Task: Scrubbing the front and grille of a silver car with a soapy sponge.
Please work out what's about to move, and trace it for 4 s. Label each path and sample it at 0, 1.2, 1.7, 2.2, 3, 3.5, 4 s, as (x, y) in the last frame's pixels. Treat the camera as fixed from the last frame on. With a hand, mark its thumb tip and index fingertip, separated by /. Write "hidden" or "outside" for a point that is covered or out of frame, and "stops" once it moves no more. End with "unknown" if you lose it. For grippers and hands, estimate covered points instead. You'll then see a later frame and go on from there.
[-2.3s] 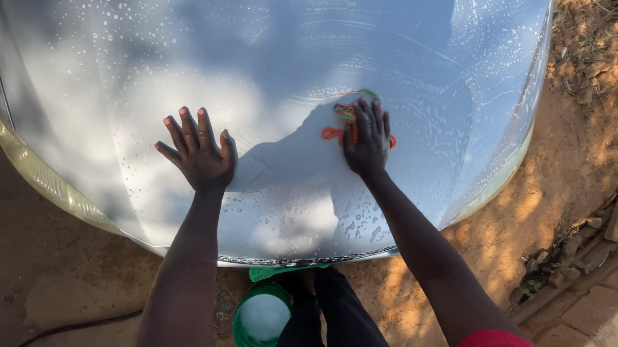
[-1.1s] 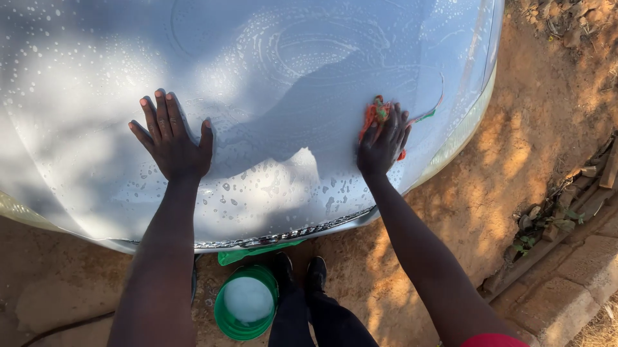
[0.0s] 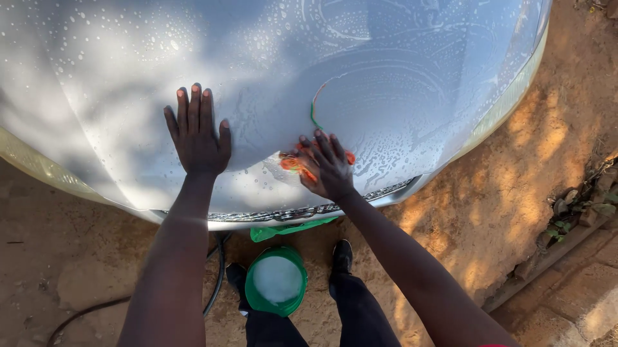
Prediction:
orange and green mesh sponge: (307, 161) (219, 105) (217, 134) (160, 148) (174, 93) (122, 70) (98, 5)
left hand: (224, 119)/(206, 90) (86, 134)/(41, 114) (106, 124)/(86, 98) (114, 125)/(94, 98) (125, 116)/(112, 86) (25, 64)/outside outside
right hand: (303, 167)/(298, 143) (206, 107)/(217, 86) (214, 136)/(212, 112) (163, 151)/(152, 127) (173, 102)/(175, 80) (122, 83)/(110, 49) (97, 21)/outside

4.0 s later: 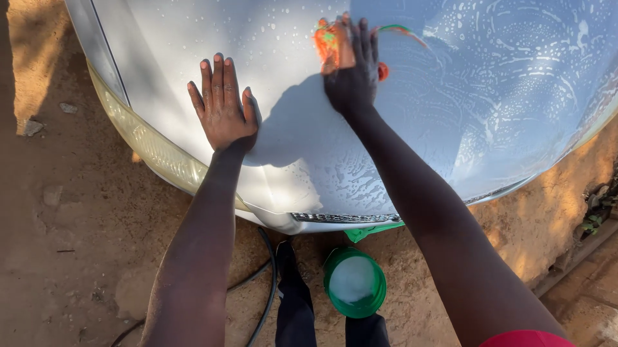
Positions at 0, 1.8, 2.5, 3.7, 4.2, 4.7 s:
orange and green mesh sponge: (340, 46) outside (335, 153) (454, 155) (397, 177) (310, 204)
left hand: (246, 92)/(229, 61) (192, 92)/(163, 76) (294, 146)/(287, 116) (400, 129)/(397, 96) (321, 164)/(318, 141) unknown
right hand: (332, 62)/(340, 29) outside (329, 161)/(327, 139) (451, 157)/(465, 138) (389, 177)/(384, 169) (299, 211)/(296, 207)

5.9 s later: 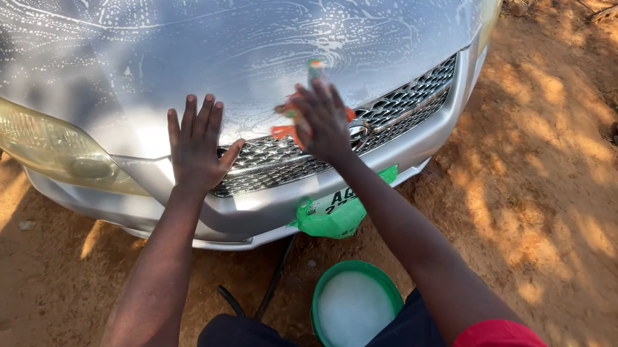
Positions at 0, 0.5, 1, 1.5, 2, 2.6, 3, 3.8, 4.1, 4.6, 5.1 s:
orange and green mesh sponge: (303, 120) (308, 144) (408, 100) (462, 72) (463, 75) (391, 119) (377, 140) (387, 132) (361, 155) (306, 162) (249, 144)
left hand: (236, 137)/(215, 100) (288, 135)/(279, 102) (298, 162)/(277, 118) (305, 161)/(286, 113) (302, 159)/(284, 110) (295, 156)/(278, 105) (298, 157)/(281, 106) (297, 157)/(280, 107) (297, 157)/(279, 107) (270, 137)/(267, 107) (203, 133)/(204, 106)
right hand: (299, 119)/(294, 95) (304, 153)/(298, 127) (410, 98)/(428, 83) (464, 71)/(489, 51) (464, 75)/(480, 66) (387, 124)/(411, 108) (377, 137)/(383, 120) (381, 132)/(392, 129) (364, 152)/(375, 143) (306, 164)/(306, 148) (234, 144)/(231, 124)

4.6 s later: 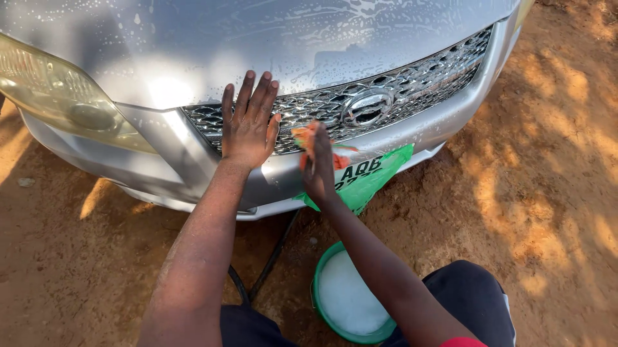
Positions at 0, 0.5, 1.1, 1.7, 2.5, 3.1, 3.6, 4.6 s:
orange and green mesh sponge: (313, 145) (253, 120) (244, 147) (225, 145) (251, 135) (289, 100) (403, 69) (444, 104)
left hand: (276, 115)/(275, 80) (203, 101)/(206, 72) (162, 106)/(165, 77) (154, 109)/(160, 80) (166, 114)/(157, 85) (225, 103)/(197, 70) (245, 109)/(225, 73) (256, 112)/(236, 73)
right hand: (313, 147)/(314, 129) (237, 119)/(235, 95) (224, 158)/(203, 148) (202, 145)/(187, 125) (212, 135)/(197, 116) (266, 85)/(270, 61) (400, 65)/(414, 45) (436, 107)/(465, 99)

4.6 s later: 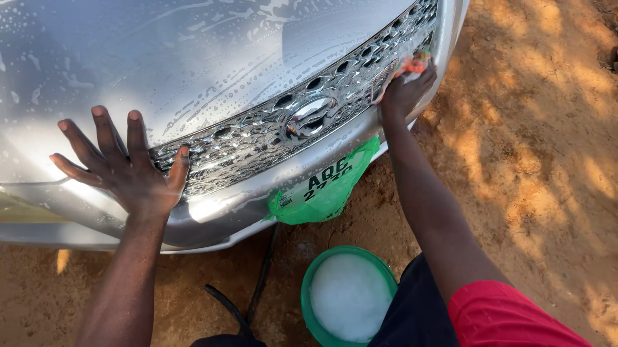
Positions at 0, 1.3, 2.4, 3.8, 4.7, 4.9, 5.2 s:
orange and green mesh sponge: (409, 69) (128, 244) (24, 252) (140, 224) (146, 201) (211, 143) (351, 68)
left hand: (182, 150)/(133, 115) (36, 227)/outside (28, 320)/(37, 275) (120, 260)/(76, 259) (139, 260)/(97, 253) (155, 259)/(112, 255) (169, 249)/(123, 248)
right hand: (401, 74)/(432, 58) (116, 241)/(79, 231) (31, 270)/outside (154, 217)/(125, 229) (162, 188)/(109, 198) (213, 115)/(177, 105) (364, 53)/(385, 32)

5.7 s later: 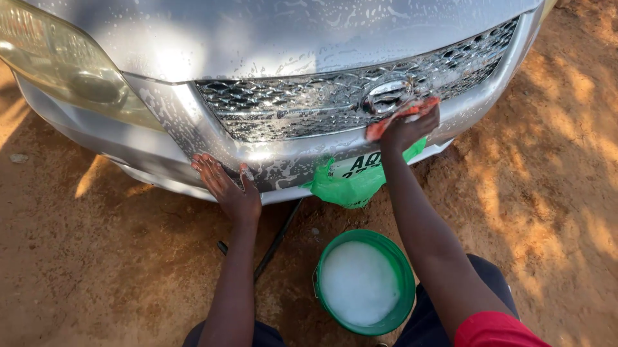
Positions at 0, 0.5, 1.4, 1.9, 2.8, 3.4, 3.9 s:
orange and green mesh sponge: (402, 116) (260, 136) (446, 120) (505, 86) (308, 96) (268, 153) (279, 163)
left hand: (243, 168)/(206, 157) (222, 174)/(203, 158) (238, 159)/(206, 144) (238, 147)/(209, 134) (219, 141)/(189, 126) (209, 155)/(188, 132) (233, 169)/(214, 146)
right hand: (416, 113)/(438, 105) (254, 137)/(298, 127) (442, 118)/(472, 112) (500, 85)/(525, 78) (294, 97)/(286, 75) (254, 171)/(239, 149) (266, 179)/(249, 164)

